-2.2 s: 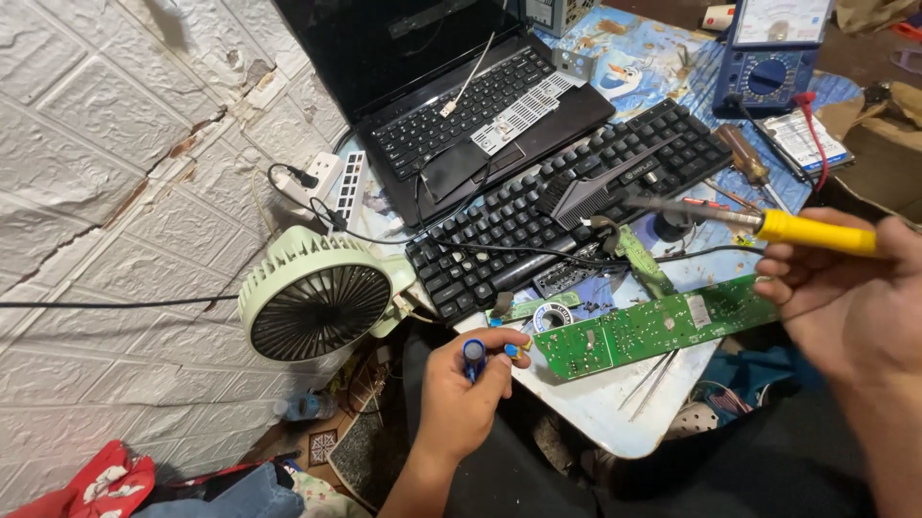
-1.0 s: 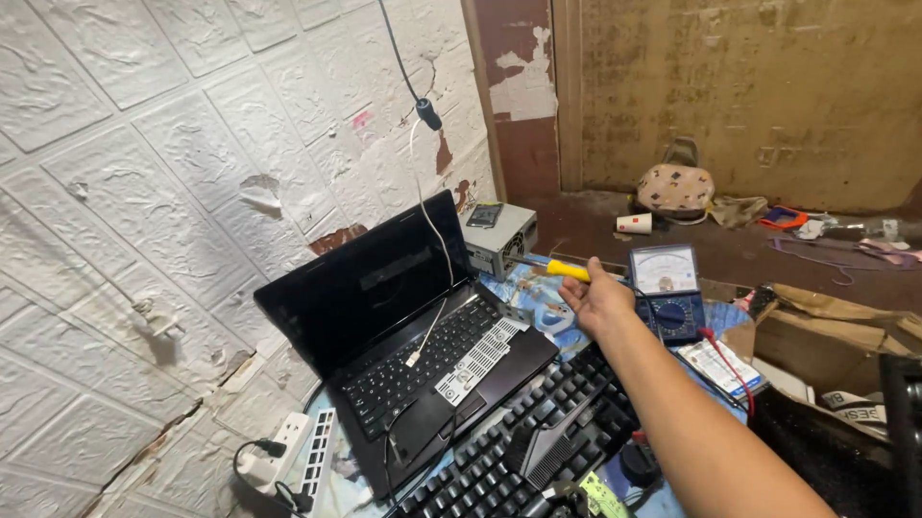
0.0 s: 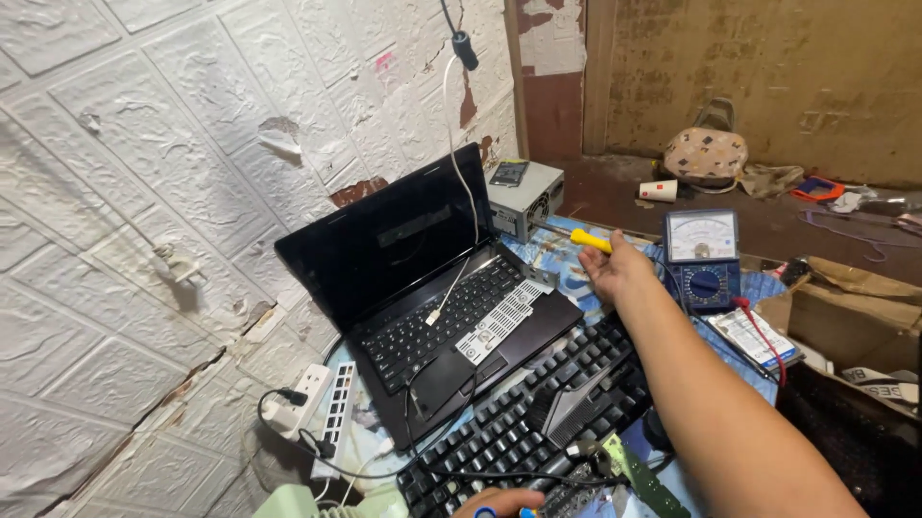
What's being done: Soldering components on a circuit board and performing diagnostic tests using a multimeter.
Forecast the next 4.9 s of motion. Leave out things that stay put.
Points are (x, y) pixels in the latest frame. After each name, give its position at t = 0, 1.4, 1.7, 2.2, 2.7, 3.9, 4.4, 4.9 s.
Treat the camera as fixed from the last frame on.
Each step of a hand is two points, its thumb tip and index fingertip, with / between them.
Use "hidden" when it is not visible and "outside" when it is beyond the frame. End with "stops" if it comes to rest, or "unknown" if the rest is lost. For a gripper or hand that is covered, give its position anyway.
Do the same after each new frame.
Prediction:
yellow-handled soldering iron: (583, 237) (585, 285) stops
blue and silver desoldering pump: (486, 512) outside outside outside outside outside outside hidden
left hand: outside/(540, 485) outside outside outside outside outside outside outside
right hand: (615, 229)/(602, 241) outside outside outside outside outside outside outside

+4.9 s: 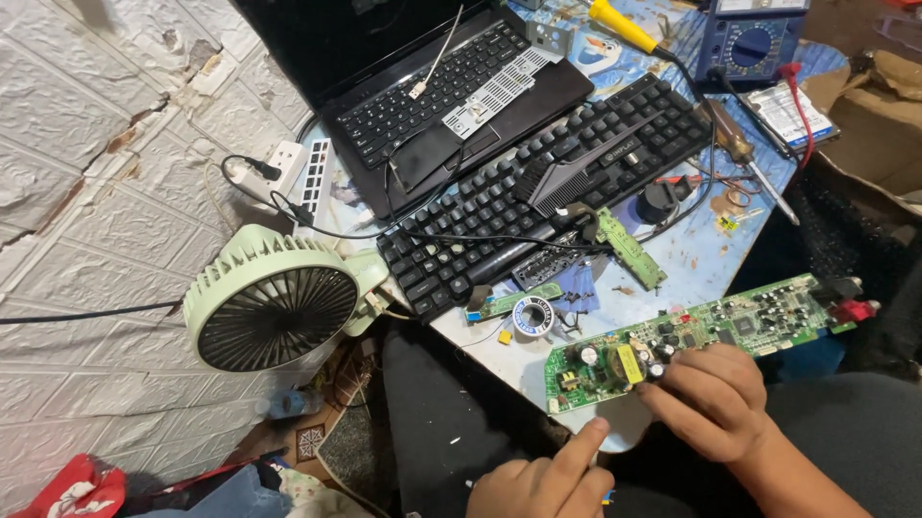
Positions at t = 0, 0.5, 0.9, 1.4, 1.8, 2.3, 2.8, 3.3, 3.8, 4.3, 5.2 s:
long green circuit board: (706, 337) (703, 346) (713, 347) (724, 344) stops
left hand: (597, 478)/(605, 479) (596, 476)/(604, 478) (607, 486)/(609, 485) (601, 481)/(607, 481) (606, 480)/(607, 481) (600, 476)/(605, 480) (597, 476)/(604, 480) (601, 478)/(613, 485) (604, 480)/(609, 509) stops
right hand: (652, 397)/(641, 386) (664, 405)/(658, 394) (668, 403)/(668, 401) (671, 405)/(666, 403) (673, 403)/(667, 403) (672, 400)/(666, 402) (674, 402)/(667, 402) (673, 397)/(663, 401) (669, 397)/(660, 400) stops

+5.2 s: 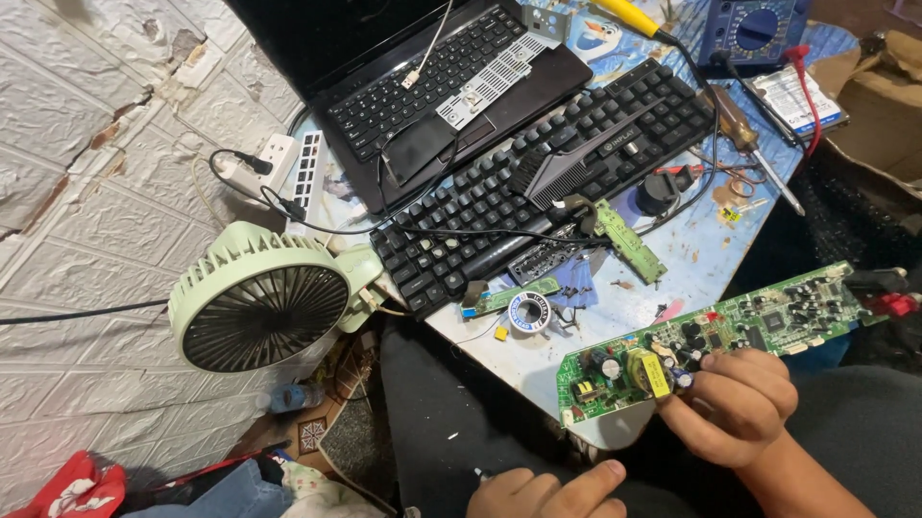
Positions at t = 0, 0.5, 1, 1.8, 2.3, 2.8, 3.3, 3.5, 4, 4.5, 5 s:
long green circuit board: (726, 335) (727, 336) (728, 336) (725, 334) (724, 333) (724, 334) (723, 333) (723, 333) (721, 333) (694, 336) (695, 336)
left hand: (611, 479)/(611, 507) (614, 481)/(616, 499) (612, 477)/(619, 482) (616, 483)/(616, 516) (618, 484)/outside (614, 485)/outside (616, 486)/outside (616, 481)/(617, 511) (616, 486)/outside (611, 501)/(613, 509) (610, 504)/(615, 507)

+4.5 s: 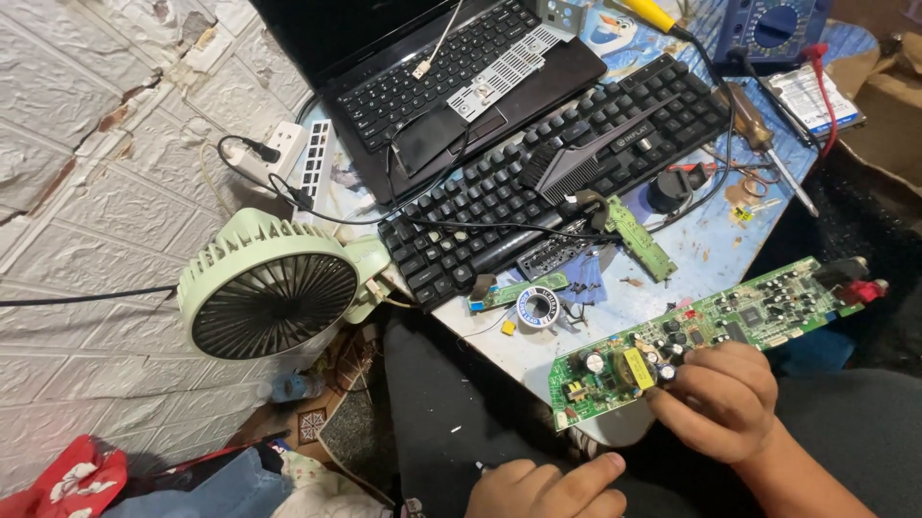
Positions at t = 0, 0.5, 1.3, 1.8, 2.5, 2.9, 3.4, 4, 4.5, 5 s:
long green circuit board: (705, 334) (705, 333) (674, 337) (664, 335) (649, 311) stops
blue and silver desoldering pump: (483, 468) (483, 468) (533, 495) (565, 512) (535, 485) (526, 472) (529, 455) (561, 466) (575, 474) (575, 473)
small yellow box capacitor: hidden hidden hidden hidden hidden (552, 443) (569, 429) (616, 431) (638, 437) (627, 431)
left hand: (618, 496)/(619, 504) (617, 499)/(621, 502) (575, 473)/(599, 476) (560, 470)/(586, 466) (535, 454)/(557, 434) (542, 437)/(555, 420) (559, 431)/(572, 409) (606, 432)/(611, 408) (626, 437)/(635, 426) (611, 429)/(630, 409)
right hand: (662, 393)/(650, 392) (670, 397)/(654, 393) (660, 402)/(654, 385) (650, 397)/(642, 380) (626, 382)/(616, 359) (623, 382)/(619, 363) (589, 434)/(591, 406) (630, 442)/(621, 419) (654, 433)/(629, 425) (646, 429)/(623, 427)

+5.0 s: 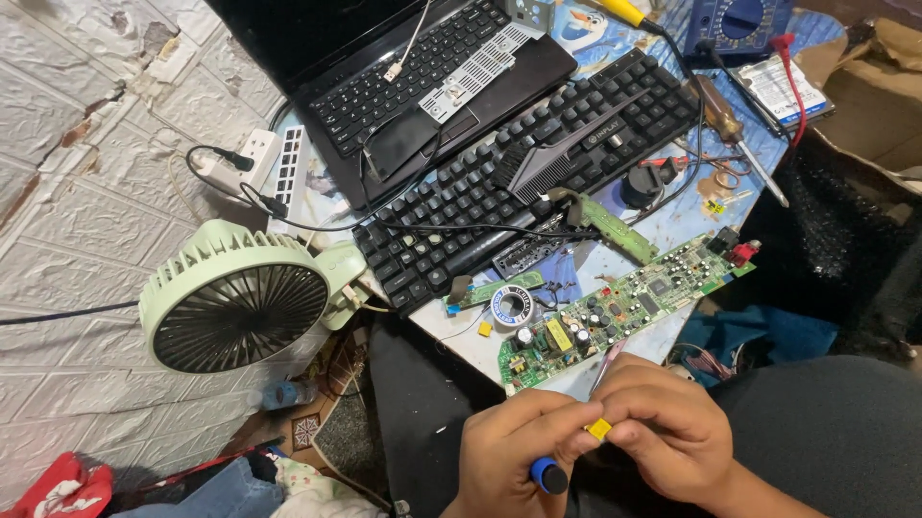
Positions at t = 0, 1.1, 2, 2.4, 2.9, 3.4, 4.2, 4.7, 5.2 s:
blue and silver desoldering pump: (546, 473) (546, 472) (547, 472) (547, 474) (547, 473) (549, 474) (572, 443) (500, 287) (507, 200)
small yellow box capacitor: (598, 429) (597, 430) (597, 430) (595, 432) (595, 431) (597, 429) (582, 404) stops
left hand: (580, 428)/(600, 407) (580, 424)/(602, 406) (580, 423)/(602, 407) (579, 427)/(598, 407) (577, 427)/(599, 408) (582, 428)/(599, 406) (579, 420)/(576, 379) (495, 310)/(505, 276) (476, 221)/(499, 179)
right hand: (616, 426)/(597, 425) (612, 434)/(602, 429) (615, 436)/(603, 429) (612, 434)/(600, 429) (613, 432)/(603, 431) (613, 435)/(602, 429) (594, 423)/(594, 407) (606, 405)/(603, 386) (689, 337)/(688, 321)

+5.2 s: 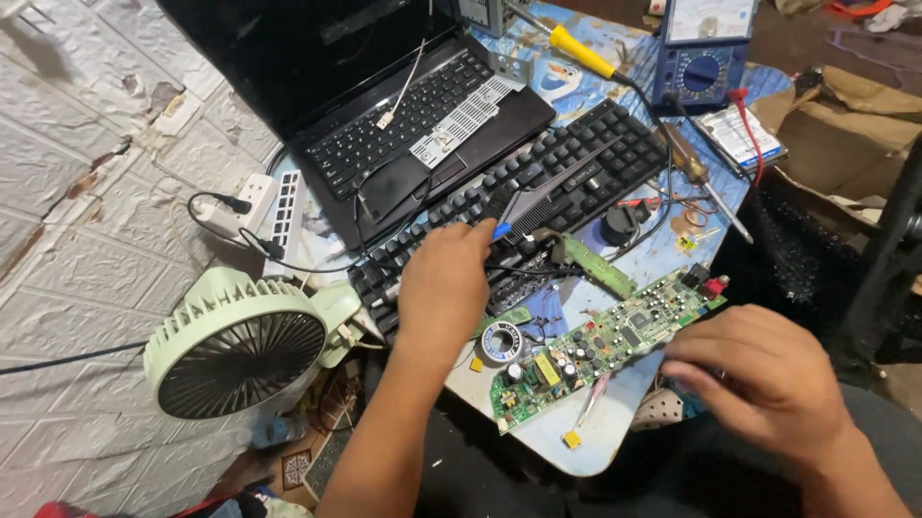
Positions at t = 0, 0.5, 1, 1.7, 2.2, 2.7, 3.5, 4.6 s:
blue and silver desoldering pump: (494, 235) (466, 251) (479, 232) (449, 264) stops
red and black multimeter test leads: (758, 160) (758, 160) (758, 160) (758, 160) (768, 213) (797, 252) outside (877, 485)
left hand: (465, 259)/(486, 219) (441, 251)/(456, 213) (477, 265)/(476, 241) (588, 428)/(603, 416) unknown
right hand: (667, 371)/(665, 355) (664, 360)/(662, 348) (666, 254)/(665, 242) (798, 225)/(802, 202) (747, 244)/(733, 255) (784, 243)/(753, 247) (867, 359)/(832, 379) outside/(724, 512)

